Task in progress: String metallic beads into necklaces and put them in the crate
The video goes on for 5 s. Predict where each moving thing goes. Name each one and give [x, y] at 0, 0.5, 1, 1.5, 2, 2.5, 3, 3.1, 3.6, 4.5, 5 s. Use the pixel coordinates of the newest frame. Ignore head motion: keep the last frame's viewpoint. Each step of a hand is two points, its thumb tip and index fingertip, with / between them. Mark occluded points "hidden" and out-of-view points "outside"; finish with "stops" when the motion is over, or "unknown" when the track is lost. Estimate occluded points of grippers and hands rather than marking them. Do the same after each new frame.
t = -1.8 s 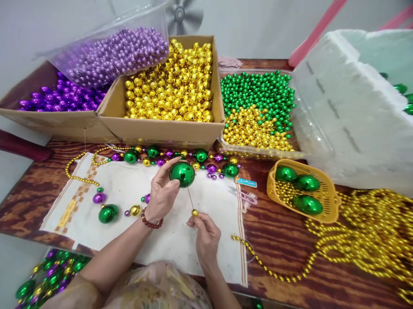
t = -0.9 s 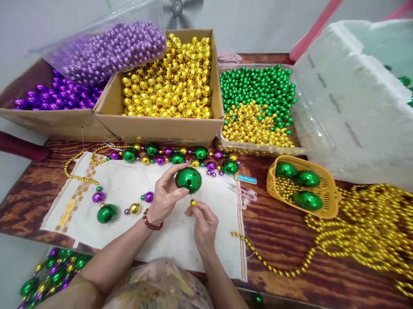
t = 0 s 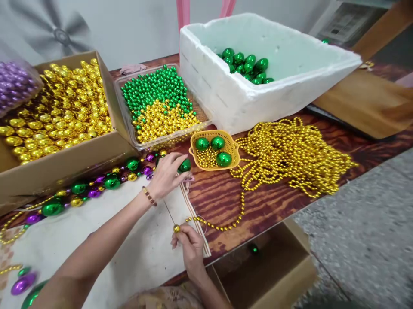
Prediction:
large green metallic bead: [184, 166] [159, 178] [113, 236] stops
large green metallic bead: [202, 144] [202, 144] [205, 143] [196, 153] [143, 211] [115, 204] [99, 188] [100, 188] [104, 189] [116, 217] [136, 206]
long beading needle with thread: [170, 215] [170, 214] [177, 215] [181, 213] [155, 197] [141, 206] [129, 219] [130, 217] [131, 215] [141, 225] [143, 219]
small gold bead: [177, 228] [179, 229] [183, 229] [184, 228] [156, 218] [146, 225] [140, 238] [141, 237] [141, 235] [143, 232] [144, 224]
left hand: [191, 172]/[190, 157] [159, 187]/[166, 175] [208, 151]/[207, 144] [200, 164]/[200, 141] [142, 226]/[136, 199] [108, 218]/[99, 201] [64, 196]/[75, 181] [62, 196]/[76, 181] [66, 198]/[82, 183] [87, 242]/[84, 211] [114, 218]/[122, 197]
right hand: [179, 231]/[176, 239] [180, 230]/[176, 240] [185, 230]/[180, 240] [186, 230]/[181, 237] [156, 222]/[152, 225] [145, 230]/[144, 232] [143, 243]/[142, 251] [143, 242]/[143, 249] [143, 240]/[143, 245] [144, 236]/[140, 241] [144, 233]/[146, 234]

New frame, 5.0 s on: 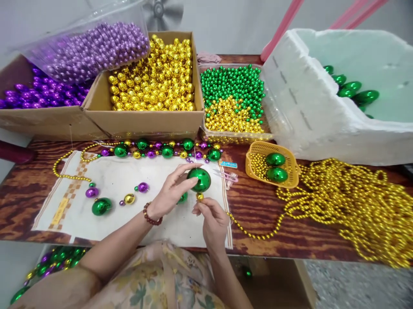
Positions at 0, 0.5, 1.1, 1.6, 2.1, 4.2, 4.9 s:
large green metallic bead: [182, 197] [180, 195] [178, 192] [203, 171] [210, 175] stops
large green metallic bead: [199, 179] [203, 204] [146, 194] [171, 193] [180, 201] [167, 192] [167, 192]
long beading needle with thread: [200, 192] [206, 186] [151, 176] [177, 182] [201, 188] [283, 248] [224, 192]
small gold bead: [200, 197] [196, 217] [143, 210] [162, 203] [169, 206] hidden hidden
partly strung bead necklace: [101, 206] [101, 206] [101, 206] [101, 206] [101, 206] [114, 194] [113, 194]
left hand: [197, 180]/[202, 167] [208, 190]/[209, 191] [151, 179]/[151, 182] [181, 183]/[181, 187] [192, 193]/[192, 197] [184, 169]/[184, 166] [207, 162]/[207, 164]
right hand: [200, 203]/[199, 205] [193, 217]/[192, 221] [179, 199]/[179, 183] [198, 178]/[202, 171] [212, 180]/[213, 182] [289, 242]/[281, 241] [222, 208]/[218, 207]

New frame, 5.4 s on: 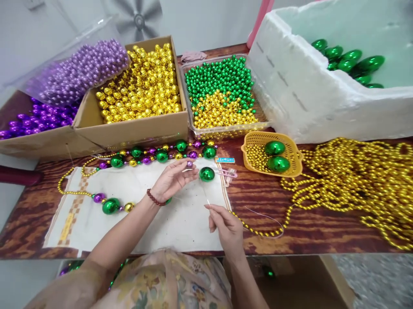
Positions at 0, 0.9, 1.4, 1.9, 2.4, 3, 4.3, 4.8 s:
long beading needle with thread: [205, 194] [198, 198] [201, 188] [199, 178] [211, 183] [199, 184] [192, 189] [186, 191]
small lilac bead: [190, 165] [185, 167] [198, 182] [198, 191] [210, 197] [200, 199] [195, 207] [191, 208]
left hand: [189, 163]/[192, 161] [184, 166]/[184, 163] [198, 180]/[199, 174] [200, 192]/[201, 190] [192, 181]/[194, 174] [164, 114]/[160, 110] [172, 179]/[169, 161] [169, 176]/[167, 163]
right hand: [212, 210]/[204, 208] [205, 214]/[197, 210] [202, 202]/[198, 200] [199, 201]/[198, 201] [208, 201]/[206, 202] [200, 203]/[197, 204] [196, 214]/[193, 213] [193, 215]/[189, 215]

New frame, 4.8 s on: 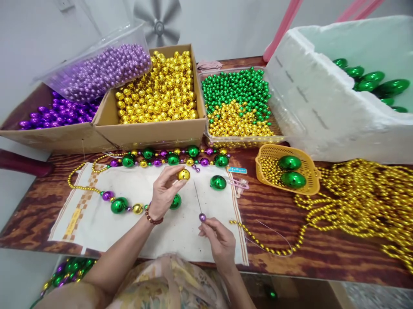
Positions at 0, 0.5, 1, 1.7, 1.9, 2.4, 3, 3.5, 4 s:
long beading needle with thread: [197, 198] [189, 200] [190, 199] [214, 191] [212, 197] [214, 193] [216, 193] [203, 191] [198, 192]
small lilac bead: [202, 217] [195, 219] [194, 217] [212, 213] [213, 221] [216, 215] [217, 214] [209, 214] [206, 215]
medium gold bead: [184, 175] [182, 172] [182, 172] [213, 204] [212, 211] [215, 205] [216, 205] [206, 201] [201, 202]
left hand: [185, 182]/[184, 169] [181, 170]/[181, 165] [181, 171]/[182, 166] [194, 184]/[198, 177] [202, 157]/[209, 151] [217, 117]/[218, 122] [227, 114]/[231, 112] [196, 167]/[200, 165] [191, 168]/[194, 163]
right hand: [205, 224]/[200, 224] [197, 227]/[193, 228] [196, 224]/[192, 224] [212, 219]/[208, 220] [214, 222]/[210, 224] [218, 219]/[212, 221] [219, 220]/[214, 220] [213, 224]/[208, 223] [209, 225]/[204, 224]

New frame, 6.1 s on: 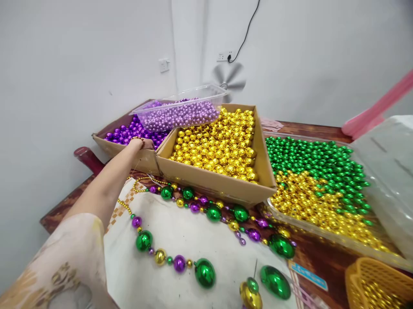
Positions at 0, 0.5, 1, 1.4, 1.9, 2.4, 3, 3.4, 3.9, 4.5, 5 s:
long beading needle with thread: hidden hidden [238, 269] [245, 272] [245, 273] [241, 272] [232, 267] [231, 265] [240, 279] [246, 287] outside
medium gold bead: hidden hidden [246, 308] outside outside outside outside [245, 308] [248, 303] outside outside
small green bead: hidden hidden [244, 290] [259, 305] [258, 303] [254, 302] [244, 295] [242, 291] [248, 289] [265, 299] outside
medium purple bead: hidden hidden [187, 175] [243, 251] [255, 261] [254, 260] [249, 251] [252, 253] [264, 285] [268, 277] outside
left hand: [160, 145]/[156, 148] [162, 146]/[159, 146] [184, 173]/[189, 164] [241, 254]/[239, 237] [248, 266]/[252, 245] [243, 262]/[246, 241] [239, 247]/[237, 229] [239, 245]/[239, 230] [253, 283]/[252, 260] [259, 266]/[257, 256] outside

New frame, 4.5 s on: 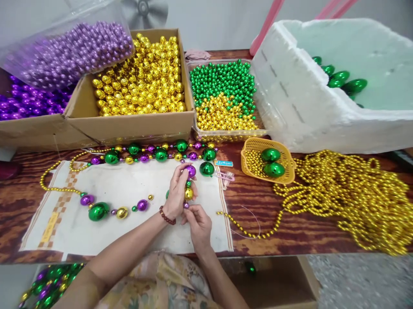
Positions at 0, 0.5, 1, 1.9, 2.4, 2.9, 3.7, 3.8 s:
long beading needle with thread: [189, 187] [217, 185] [248, 182] hidden hidden hidden [251, 194] [246, 191]
small lilac bead: [187, 205] [186, 211] [204, 219] hidden hidden hidden [174, 207] [174, 207]
medium gold bead: [188, 194] [195, 203] [207, 202] hidden hidden hidden [180, 200] [180, 200]
small green bead: [189, 184] [203, 196] [217, 197] hidden hidden hidden [189, 200] [189, 200]
medium purple bead: [191, 172] [212, 190] [226, 193] [228, 215] [193, 201] [193, 201] [198, 204] [198, 204]
partly strung bead necklace: [99, 211] [99, 211] [99, 211] [99, 225] [102, 212] [138, 220] stops
left hand: [188, 169]/[191, 165] [210, 182]/[212, 194] [228, 184]/[224, 194] [231, 221]/[232, 214] [192, 205]/[194, 199] [192, 205]/[195, 195] [212, 124]/[214, 122] [212, 125]/[214, 122]
right hand: [186, 209]/[185, 215] [214, 178]/[211, 179] [238, 183]/[239, 183] unknown

